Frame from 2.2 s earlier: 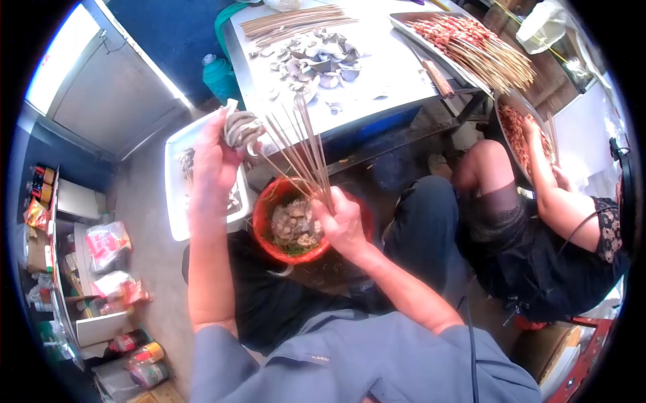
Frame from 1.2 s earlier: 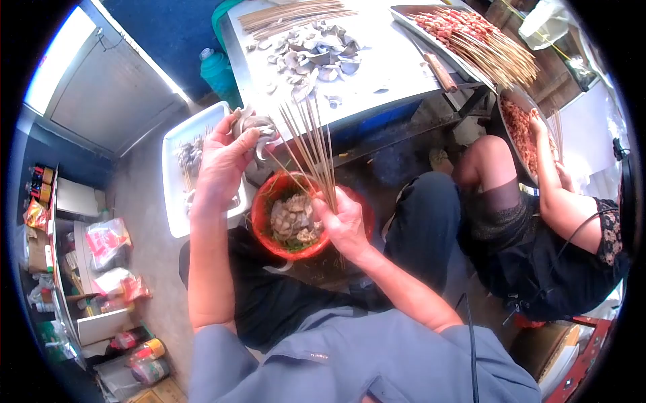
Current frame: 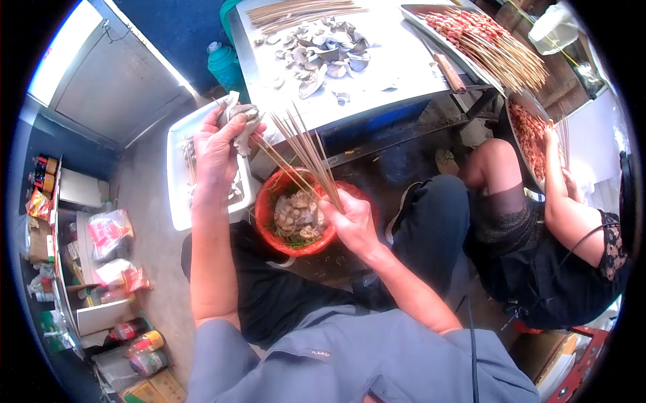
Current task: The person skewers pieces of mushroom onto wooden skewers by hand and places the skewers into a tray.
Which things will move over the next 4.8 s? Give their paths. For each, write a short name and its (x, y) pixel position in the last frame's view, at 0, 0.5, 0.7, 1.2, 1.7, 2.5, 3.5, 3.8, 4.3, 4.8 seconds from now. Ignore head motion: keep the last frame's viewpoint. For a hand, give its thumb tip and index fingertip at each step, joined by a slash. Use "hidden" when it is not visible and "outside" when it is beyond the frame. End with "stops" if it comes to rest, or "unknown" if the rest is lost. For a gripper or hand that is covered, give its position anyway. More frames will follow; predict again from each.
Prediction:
bundle of wooden skewers: (318, 169) (324, 170) (324, 171) (327, 170) (335, 169) (340, 178) (346, 176) (348, 179) (331, 178) (306, 196)
double skewer of mushrooms: (243, 123) (246, 124) (261, 127) (274, 135) (284, 138) (302, 155) (325, 184) (328, 190) (300, 163) (277, 195)
left hand: (241, 115)/(236, 101) (242, 115)/(239, 100) (259, 121)/(257, 107) (273, 126)/(273, 113) (264, 115)/(276, 110) (288, 131)/(298, 129) (326, 158)/(334, 161) (328, 167)/(336, 170) (293, 153)/(301, 146) (267, 209)/(284, 190)
right hand: (324, 203)/(323, 206) (325, 202)/(323, 204) (325, 205)/(322, 208) (327, 205)/(325, 208) (329, 203)/(326, 204) (331, 210)/(327, 213) (332, 201)/(328, 203) (336, 201)/(331, 204) (321, 203)/(316, 204) (304, 228)/(301, 234)

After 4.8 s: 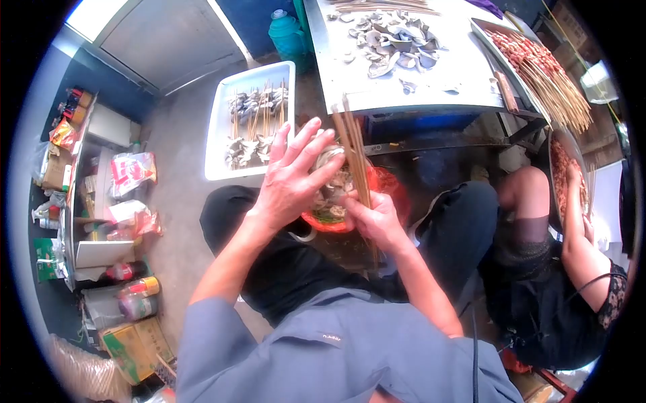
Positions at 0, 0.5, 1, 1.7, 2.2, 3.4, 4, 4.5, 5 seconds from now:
bundle of wooden skewers: (357, 169) (351, 166) (337, 169) (320, 180) (315, 184) (322, 180) (386, 195) (406, 195) (418, 188)
double skewer of mushrooms: (329, 161) (224, 149) (221, 148) (231, 144) (239, 140) (241, 146) stops
large curved mushroom piece: hidden hidden hidden hidden hidden hidden hidden (385, 56) (377, 79)
left hand: (319, 171)/(342, 155) (224, 156)/(228, 143) (224, 138)/(223, 141) (221, 149)/(219, 135) (228, 145)/(232, 139) (251, 135)/(235, 131) (267, 91)/(267, 87) (394, 66)/(388, 52) (379, 67)/(376, 65)
right hand: (349, 199)/(344, 205) (349, 194)/(345, 200) (338, 196)/(338, 203) (328, 201)/(331, 211) (326, 206)/(330, 213) (327, 203)/(327, 220) (377, 232)/(366, 242) (395, 241)/(388, 242) (404, 219)/(404, 214)

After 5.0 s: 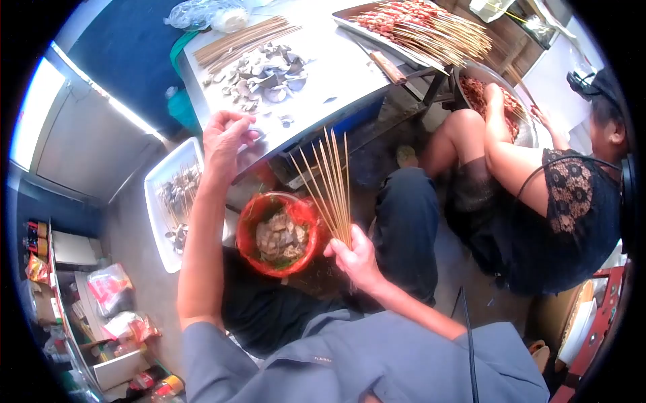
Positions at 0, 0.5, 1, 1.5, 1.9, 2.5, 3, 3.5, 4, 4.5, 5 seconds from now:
bundle of wooden skewers: (335, 207) (317, 189) (323, 186) (334, 174) (339, 143) (376, 146) (341, 169) (328, 174) (326, 175) (338, 167) (338, 169)
single wooden skewer: hidden (286, 180) (291, 179) (295, 170) (314, 154) (350, 142) (308, 159) (293, 162) (292, 163) (306, 157) (306, 158)
large curved mushroom piece: (252, 131) (256, 138) (261, 138) (270, 140) (301, 134) (347, 133) (308, 162) (295, 169) (294, 169) (305, 159) (305, 161)
small mushroom piece: hidden hidden hidden hidden hidden hidden (277, 113) (268, 119) (264, 120) (293, 143) (293, 145)
left hand: (249, 120)/(246, 118) (246, 129)/(244, 127) (248, 132)/(247, 129) (261, 133)/(256, 134) (287, 128)/(288, 128) (324, 89)/(327, 82) (281, 114)/(277, 107) (270, 118)/(264, 114) (267, 117)/(263, 113) (276, 126)/(287, 116) (277, 91)/(283, 89)
right hand: (335, 241)/(334, 235) (314, 219)/(312, 213) (316, 219)/(316, 213) (325, 207)/(325, 211) (325, 169)/(325, 172) (358, 170)/(357, 172) (327, 194)/(328, 197) (316, 200)/(316, 203) (315, 200)/(316, 204) (324, 193)/(324, 197) unknown

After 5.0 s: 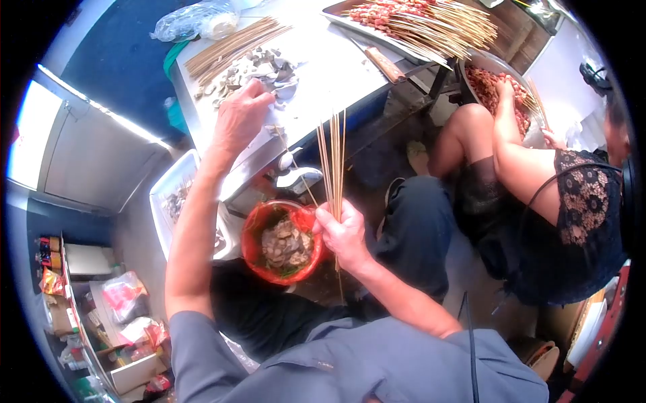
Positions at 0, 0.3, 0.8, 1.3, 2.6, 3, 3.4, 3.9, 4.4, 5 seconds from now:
bundle of wooden skewers: (332, 183) (332, 185) (324, 190) (327, 187) (322, 192) (320, 193) (322, 194) (338, 180) (333, 185) (322, 194)
single wooden skewer: (298, 174) (298, 174) (291, 183) (293, 180) (286, 185) (284, 186) (287, 185) (305, 171) (298, 178) (285, 185)
large curved mushroom piece: (297, 177) (298, 178) (291, 185) (293, 184) (288, 188) (286, 189) (289, 189) (305, 173) (300, 180) (289, 189)
small mushroom piece: (283, 161) (283, 162) (275, 171) (279, 168) (275, 177) (273, 179) (276, 178) (293, 160) (288, 167) (276, 178)
gray mushroom piece: hidden (254, 118) (260, 137) (272, 154) (276, 167) (275, 167) (279, 167) (299, 150) (292, 156) (280, 165)
pale mushroom piece: hidden hidden hidden hidden (255, 137) (252, 137) (264, 158) (289, 146) (282, 154) (271, 163)
gray mushroom piece: hidden hidden hidden hidden hidden hidden hidden hidden (255, 99) (256, 136)
left hand: (263, 104)/(269, 100) (248, 109)/(248, 102) (255, 136)/(250, 127) (265, 156)/(268, 144) (252, 137)/(250, 135) (250, 139)/(247, 136) (260, 150)/(261, 148) (277, 105)/(282, 99) (251, 116)/(262, 104) (243, 129)/(251, 129)

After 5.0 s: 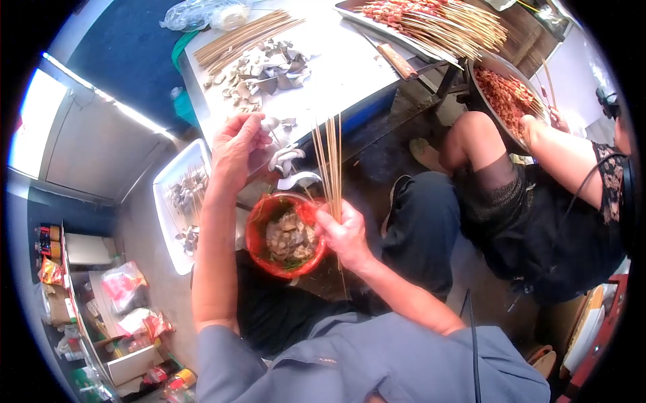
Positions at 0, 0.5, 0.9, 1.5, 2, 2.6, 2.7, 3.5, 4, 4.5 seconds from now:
gray mushroom piece: (268, 125) (265, 127) (271, 130) (282, 142) (281, 144) (276, 153) (275, 152) (277, 152) hidden hidden
gray mushroom piece: hidden hidden hidden hidden (248, 88) (254, 136) (254, 137) (257, 139) (278, 151) (294, 153)
left hand: (256, 117)/(262, 118) (248, 119)/(255, 121) (263, 124)/(268, 131) (256, 75)/(246, 88) (255, 82)/(250, 87) (258, 120)/(261, 113) (257, 121)/(259, 114) (262, 122)/(261, 116) (283, 138)/(273, 129) (282, 143)/(276, 145)

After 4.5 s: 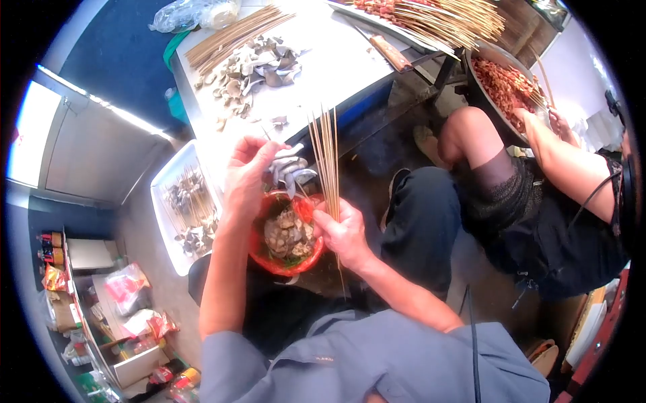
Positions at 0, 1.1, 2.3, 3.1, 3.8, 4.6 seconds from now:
gray-white mushroom piece: hidden (259, 89) (265, 124) (269, 126) (293, 142) (288, 146)
left hand: (271, 143)/(266, 145) (256, 100)/(254, 85) (257, 134)/(253, 113) (259, 134)/(254, 123) (240, 93)/(244, 89) (242, 86)/(242, 81)

